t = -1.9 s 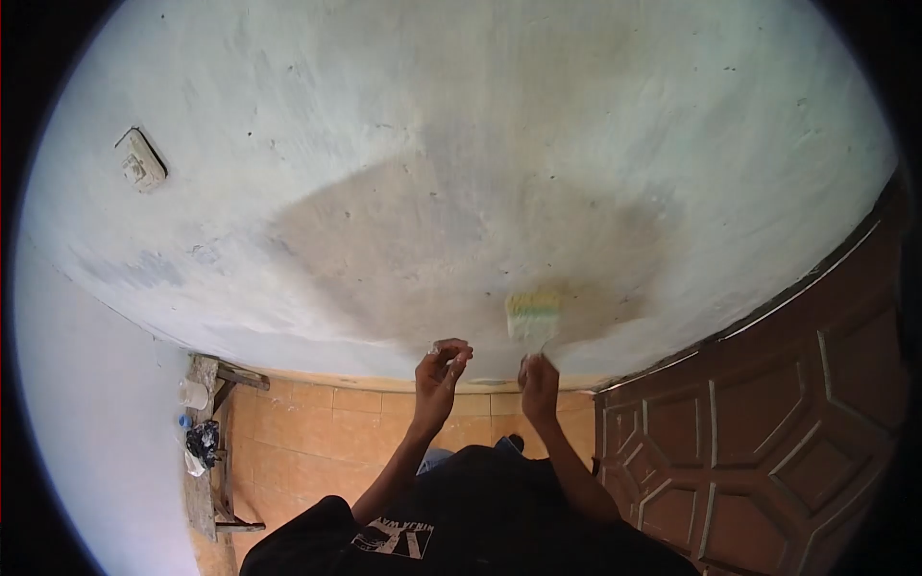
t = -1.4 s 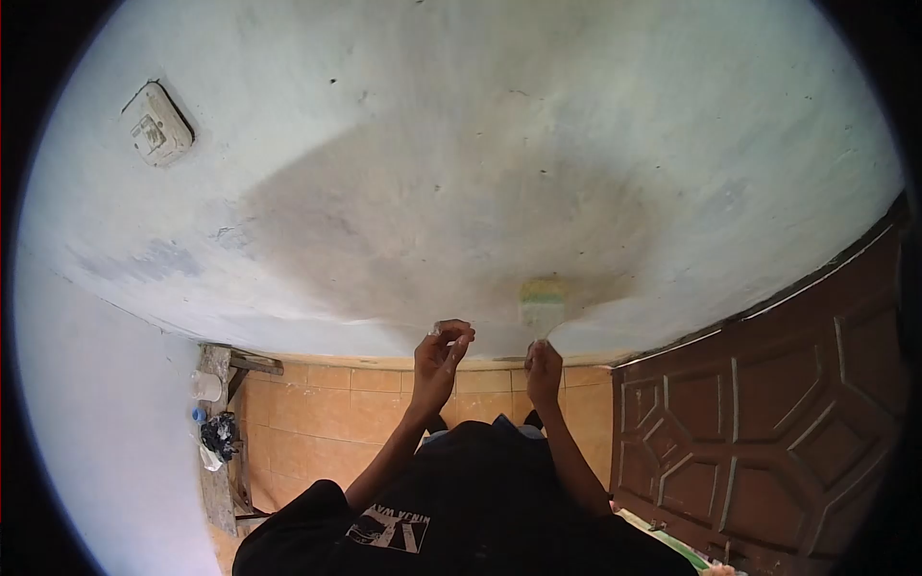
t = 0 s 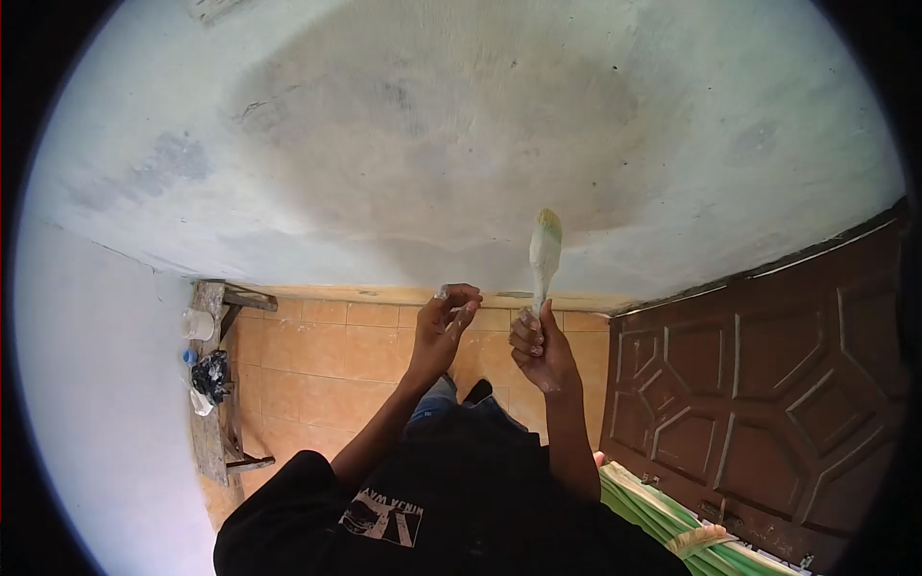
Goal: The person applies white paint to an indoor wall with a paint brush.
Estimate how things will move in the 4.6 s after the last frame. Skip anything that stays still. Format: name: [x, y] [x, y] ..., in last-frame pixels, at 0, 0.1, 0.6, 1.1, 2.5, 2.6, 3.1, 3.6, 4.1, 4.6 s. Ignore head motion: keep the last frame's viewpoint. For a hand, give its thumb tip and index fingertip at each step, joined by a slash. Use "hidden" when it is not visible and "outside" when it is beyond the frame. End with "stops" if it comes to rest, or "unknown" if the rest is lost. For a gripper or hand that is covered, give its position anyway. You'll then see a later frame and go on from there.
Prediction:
wide white paint brush: [545, 253] [538, 259] [482, 281] [325, 317] [147, 302] [145, 306] [142, 313] [168, 321] [169, 330] [175, 319]
left hand: [474, 304]/[477, 294] [470, 314]/[472, 303] [420, 340]/[420, 330] [268, 363]/[272, 355] [144, 336]/[145, 333] [142, 334]/[143, 331] [137, 328]/[139, 325] [168, 344]/[171, 343] [172, 348]/[173, 344] [181, 335]/[178, 332]
right hand: [549, 299]/[531, 323] [541, 305]/[519, 329] [491, 324]/[472, 345] [332, 363]/[335, 382] [150, 312]/[160, 324] [147, 315]/[157, 327] [141, 323]/[148, 331] [167, 328]/[175, 333] [169, 334]/[175, 337] [177, 321]/[181, 314]

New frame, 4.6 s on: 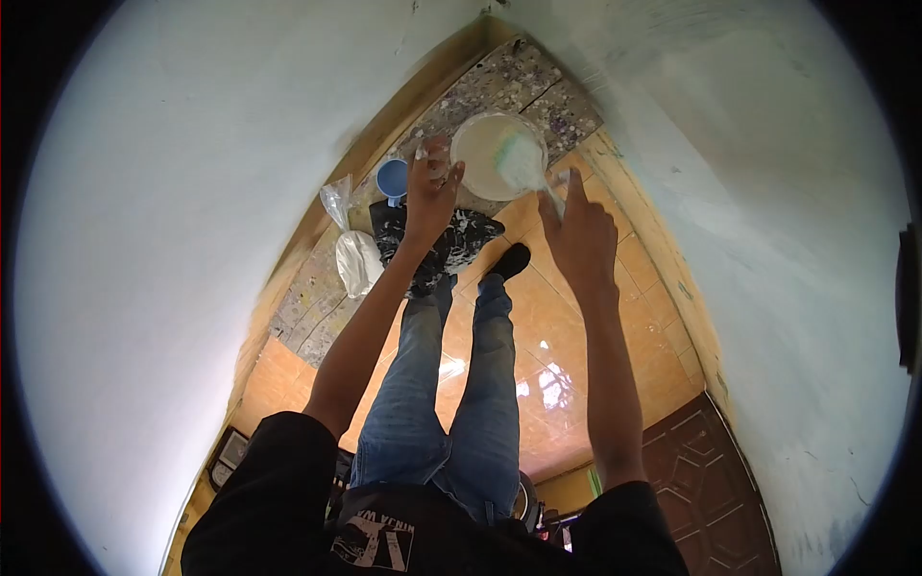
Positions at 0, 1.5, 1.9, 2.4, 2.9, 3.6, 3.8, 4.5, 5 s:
wide white paint brush: [523, 164] [492, 151] [490, 153] [495, 142] [489, 145] [507, 153] [508, 153] [715, 8] [730, 2]
right hand: [545, 196]/[564, 181] [503, 153]/[515, 140] [506, 154]/[514, 137] [509, 157]/[503, 135] [512, 158]/[506, 133] [540, 165]/[552, 145] [537, 182]/[547, 196] [661, 43]/[636, 47] [672, 16]/[640, 39]

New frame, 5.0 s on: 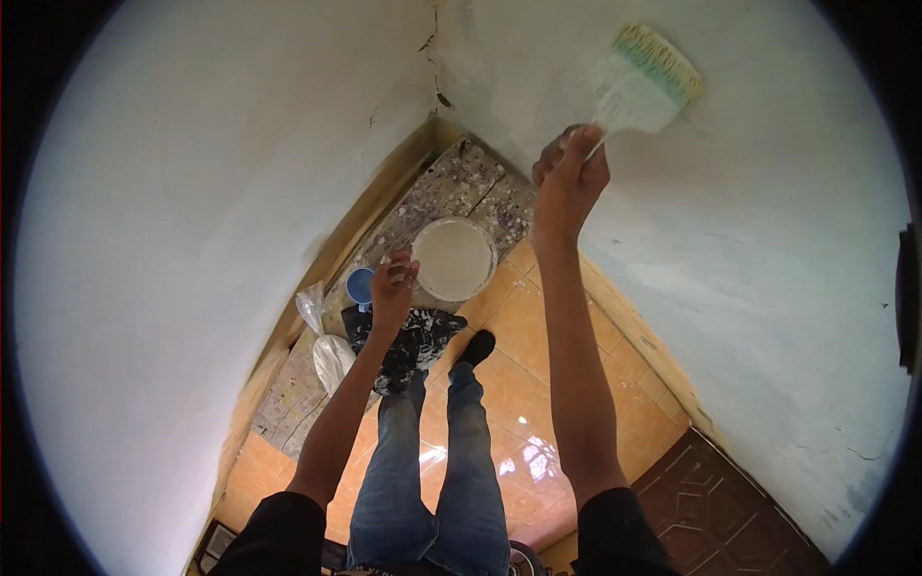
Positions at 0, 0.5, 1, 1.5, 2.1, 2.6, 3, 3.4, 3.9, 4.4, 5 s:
wide white paint brush: [638, 94] [600, 99] [562, 96] [571, 140] [545, 162] [553, 113] [543, 166] [615, 129] [484, 256] [453, 252] [444, 250]
right hand: [587, 126]/[562, 151] [545, 126]/[534, 148] [516, 134]/[509, 150] [523, 164]/[518, 170] [530, 174]/[533, 192] [515, 145]/[508, 165] [531, 178]/[524, 198] [573, 169]/[554, 201] [505, 293]/[518, 291] [469, 264]/[482, 246] [458, 248]/[461, 237]

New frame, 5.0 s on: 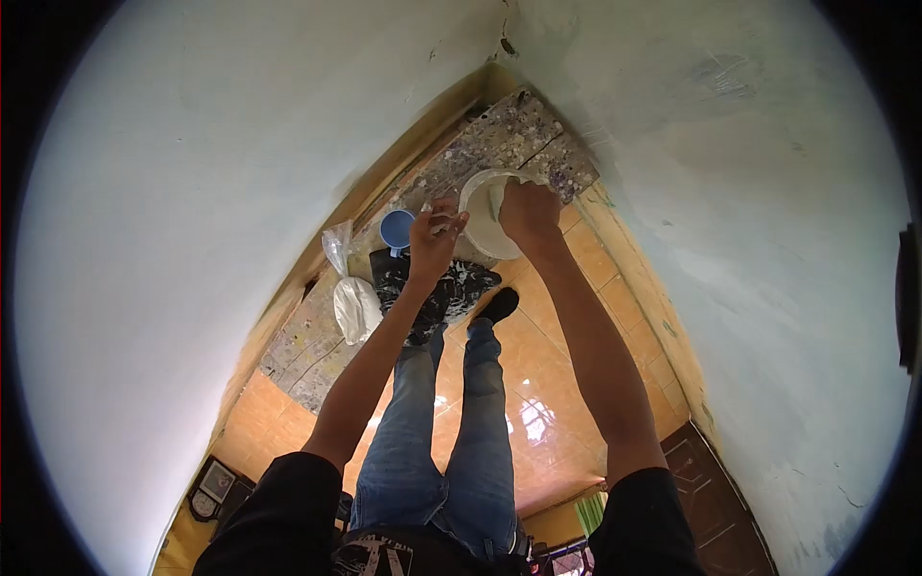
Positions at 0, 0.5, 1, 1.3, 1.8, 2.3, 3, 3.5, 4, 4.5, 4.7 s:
wide white paint brush: [496, 202] [495, 202] [500, 209] [503, 197] [497, 209] [491, 206] [507, 212] [535, 232] [605, 316] [700, 530] [813, 558]
left hand: [466, 214]/[453, 204] [468, 217]/[454, 205] [468, 215]/[453, 203] [467, 216]/[452, 203] [466, 216]/[455, 201] [465, 219]/[451, 207] [465, 221]/[455, 206] [462, 218]/[453, 204] [444, 273]/[447, 276] [615, 451]/[615, 415] unknown
right hand: [512, 202]/[515, 191] [509, 205]/[515, 193] [510, 212]/[522, 198] [517, 214]/[519, 196] [513, 211]/[510, 199] [508, 214]/[505, 199] [525, 222]/[529, 198] [559, 270]/[567, 270] [591, 396]/[578, 402] [650, 566]/[633, 553] outside

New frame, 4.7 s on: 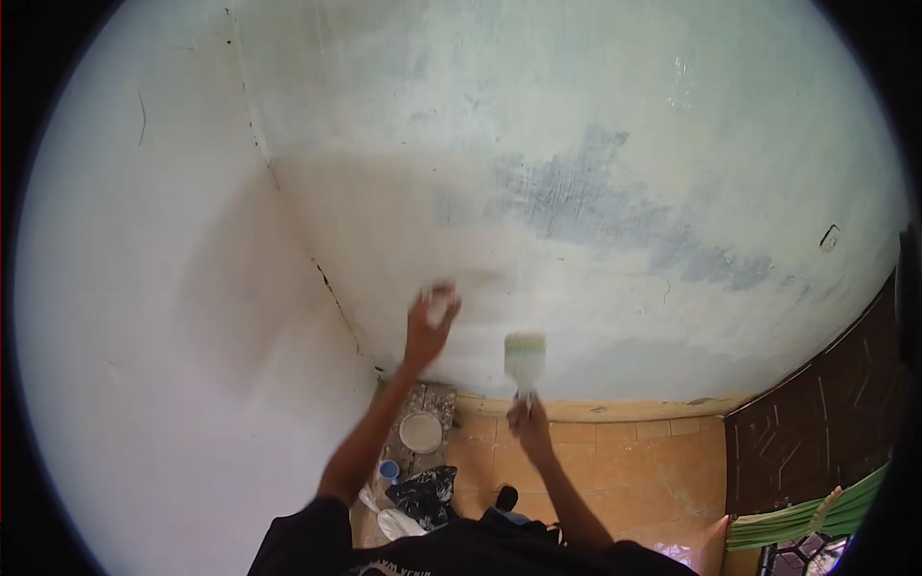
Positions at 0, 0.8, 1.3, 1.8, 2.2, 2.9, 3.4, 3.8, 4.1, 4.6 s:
wide white paint brush: [524, 364] [522, 150] [523, 170] [507, 204] [496, 253] [516, 217] [513, 215] [493, 244] [502, 147] [497, 171]
left hand: [454, 305]/[449, 295] [495, 42]/[486, 13] [492, 41]/[487, 14] [486, 41]/[480, 15] [488, 44]/[479, 20] [491, 40]/[476, 14] [493, 40]/[476, 16] [493, 39]/[472, 11] [491, 37]/[463, 5] [484, 42]/[464, 10]
right hand: [522, 397]/[515, 402] [518, 188]/[508, 214] [516, 206]/[509, 235] [505, 237]/[499, 265] [497, 279]/[491, 307] [510, 252]/[499, 279] [508, 250]/[504, 275] [499, 271]/[491, 296] [501, 195]/[494, 224] [494, 212]/[485, 240]

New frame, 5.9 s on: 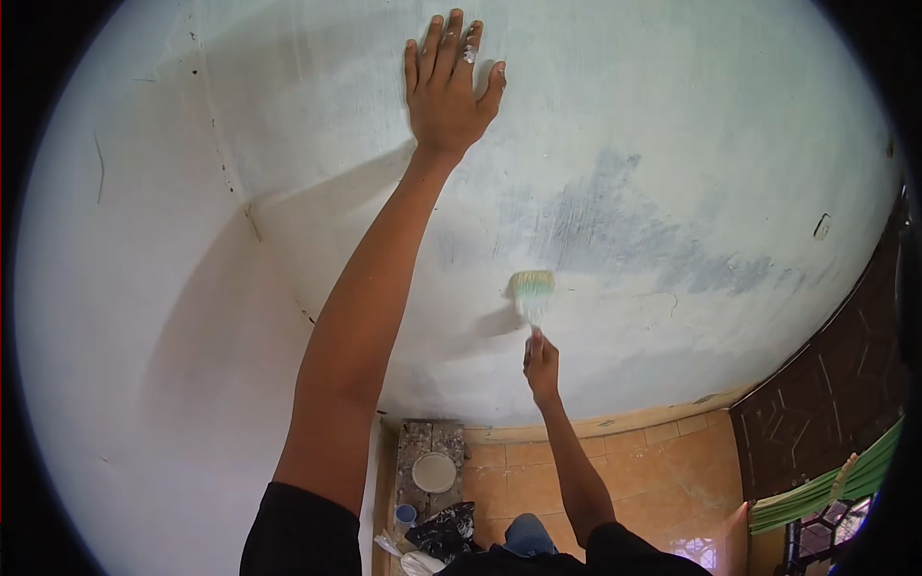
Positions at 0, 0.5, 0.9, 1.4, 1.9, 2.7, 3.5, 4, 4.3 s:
wide white paint brush: [532, 298] [540, 283] [575, 206] [580, 197] [592, 207] [563, 304] [599, 208] [601, 265] [582, 264]
left hand: [499, 66]/[480, 31] [495, 63]/[478, 24] [496, 66]/[488, 28] [497, 67]/[491, 32] [497, 67]/[497, 35] [498, 67]/[494, 40] [496, 63]/[497, 37] [500, 61]/[513, 41] [494, 60]/[506, 39]
right hand: [538, 331]/[531, 353] [543, 316]/[537, 338] [575, 245]/[566, 274] [583, 241]/[572, 270] [592, 250]/[580, 278] [575, 335]/[562, 355] [605, 249]/[589, 272] [617, 295]/[598, 304] [587, 305]/[577, 320]

